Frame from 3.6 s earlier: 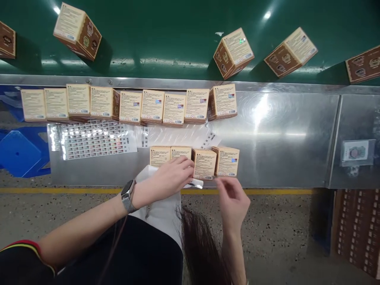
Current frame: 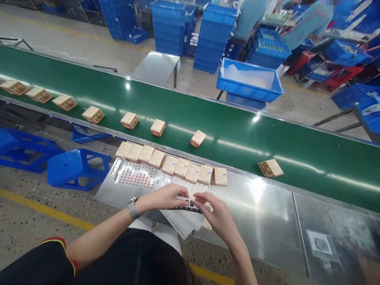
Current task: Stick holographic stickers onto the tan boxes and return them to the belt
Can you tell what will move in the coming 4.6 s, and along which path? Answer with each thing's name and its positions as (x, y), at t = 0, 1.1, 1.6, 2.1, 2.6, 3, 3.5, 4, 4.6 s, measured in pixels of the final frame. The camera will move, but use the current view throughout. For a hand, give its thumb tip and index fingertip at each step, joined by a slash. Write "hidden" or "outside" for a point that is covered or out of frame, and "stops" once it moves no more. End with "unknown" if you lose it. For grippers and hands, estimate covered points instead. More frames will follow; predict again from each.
white sticker backing sheet, nearly empty: (183, 218) (191, 159) (201, 160) (187, 165) (188, 168) (192, 170) (198, 161) (197, 159) (189, 165)
left hand: (190, 203)/(188, 205) (201, 152)/(198, 156) (208, 150)/(204, 155) (204, 156)/(203, 159) (205, 157)/(204, 161) (210, 158)/(208, 162) (210, 149)/(208, 152) (206, 147)/(202, 151) (203, 152)/(199, 152)
right hand: (195, 201)/(191, 198) (206, 151)/(205, 154) (222, 149)/(220, 149) (213, 142)/(220, 140) (217, 143)/(215, 147) (220, 146)/(222, 148) (213, 147)/(212, 146) (209, 147)/(206, 148) (219, 141)/(218, 144)

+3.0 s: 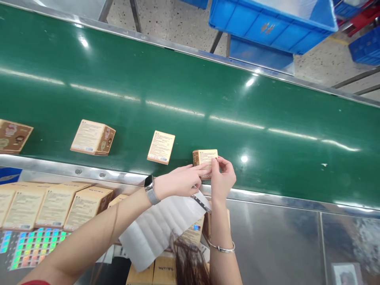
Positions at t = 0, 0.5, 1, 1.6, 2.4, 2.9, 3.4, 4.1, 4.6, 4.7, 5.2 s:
white sticker backing sheet, nearly empty: (160, 228) (168, 227) (163, 223) (151, 224) (163, 221) (147, 226) (151, 224) (149, 232) (150, 231) (139, 240) (125, 239)
left hand: (196, 188)/(192, 199) (194, 185)/(191, 189) (185, 181)/(178, 190) (182, 178)/(174, 183) (187, 178)/(184, 184) (162, 185)/(157, 195) (164, 179)/(159, 187) (184, 187)/(175, 193) (160, 183)/(157, 193) (149, 192)/(149, 199) (128, 193)/(128, 202)
right hand: (214, 158)/(217, 159) (200, 184)/(198, 174) (191, 184)/(184, 185) (211, 151)/(211, 152) (219, 156)/(220, 153) (170, 184)/(168, 186) (194, 160)/(194, 162) (206, 152)/(213, 153) (164, 186)/(162, 176) (156, 192)/(153, 184) (147, 187)/(147, 187)

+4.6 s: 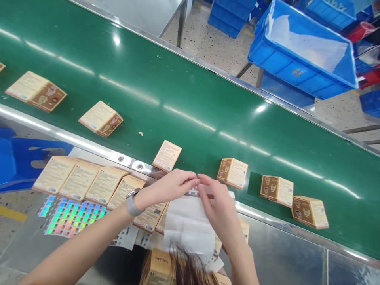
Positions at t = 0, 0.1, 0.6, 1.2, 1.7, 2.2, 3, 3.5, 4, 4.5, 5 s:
white sticker backing sheet, nearly empty: (189, 223) (180, 228) (165, 225) (159, 226) (165, 229) (161, 239) (140, 238) (126, 213) (130, 217) (154, 222) (153, 224)
left hand: (199, 183)/(194, 192) (191, 189)/(187, 195) (169, 186)/(167, 194) (175, 193)/(169, 201) (184, 198)/(177, 205) (170, 192)/(169, 199) (145, 187)/(143, 199) (158, 176)/(150, 183) (168, 179)/(164, 187) (177, 176)/(175, 182) (160, 180)/(155, 191)
right hand: (205, 187)/(201, 178) (196, 191)/(192, 182) (188, 184)/(186, 185) (202, 164)/(201, 167) (210, 165)/(219, 165) (180, 194)/(177, 185) (154, 195)/(151, 195) (192, 153)/(193, 156) (198, 155)/(198, 158) (207, 163)/(210, 161) (168, 183)/(164, 182)

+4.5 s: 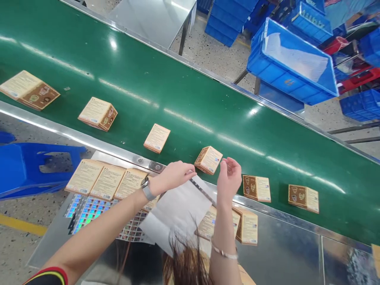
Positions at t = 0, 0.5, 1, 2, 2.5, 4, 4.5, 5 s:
white sticker backing sheet, nearly empty: (177, 215) (181, 215) (149, 202) (153, 213) (172, 269) (187, 201) (216, 186) (245, 186)
row of five tan boxes: (208, 222) (208, 222) (208, 222) (208, 222) (208, 222) (221, 164) (239, 163) (308, 197)
left hand: (195, 174)/(192, 180) (183, 177)/(179, 187) (168, 166)/(165, 175) (180, 175)/(171, 185) (177, 230)/(173, 240) (193, 161)/(189, 166) (222, 157)/(221, 160) (245, 160)/(244, 164)
right hand: (221, 162)/(222, 160) (190, 179)/(186, 179) (191, 150)/(189, 152) (216, 153)/(212, 153) (251, 229)/(253, 219) (235, 165)/(232, 160) (262, 172)/(263, 170) (301, 220)/(298, 212)

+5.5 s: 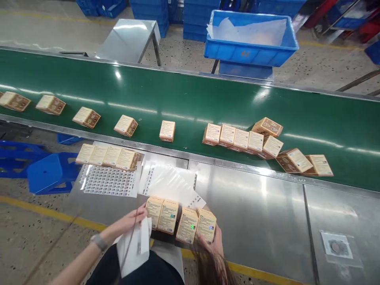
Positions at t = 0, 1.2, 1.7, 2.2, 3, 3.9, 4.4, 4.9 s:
white sticker backing sheet, nearly empty: (134, 245) (162, 256) (191, 232) (198, 165) (117, 235) hidden hidden (31, 226)
row of three tan boxes: (188, 224) (189, 228) (232, 199) (208, 135) hidden hidden hidden hidden
tan box: (167, 131) (167, 131) (167, 131) (167, 131) (179, 136) (103, 123) (55, 125) outside
left hand: (147, 214)/(147, 218) (174, 223)/(164, 232) (207, 186)/(207, 194) (201, 138)/(200, 138) (68, 213)/(79, 230) unknown
right hand: (200, 233)/(210, 220) (198, 236)/(209, 219) (238, 211)/(251, 204) (217, 140)/(227, 136) (177, 139)/(189, 128) (102, 123)/(126, 113) unknown

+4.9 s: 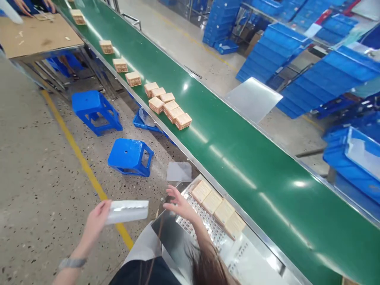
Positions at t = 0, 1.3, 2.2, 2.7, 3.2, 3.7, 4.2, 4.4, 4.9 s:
white sticker backing sheet, nearly empty: (126, 211) (279, 278) outside stops
full holographic sticker sheet: (211, 230) (211, 230) (207, 230) (232, 284) hidden hidden hidden hidden hidden
left hand: (112, 203)/(113, 207) (177, 235)/(176, 235) (147, 220)/(145, 222) (164, 216)/(161, 217) outside outside outside outside outside
right hand: (163, 204)/(167, 186) outside (215, 239)/(219, 240) unknown

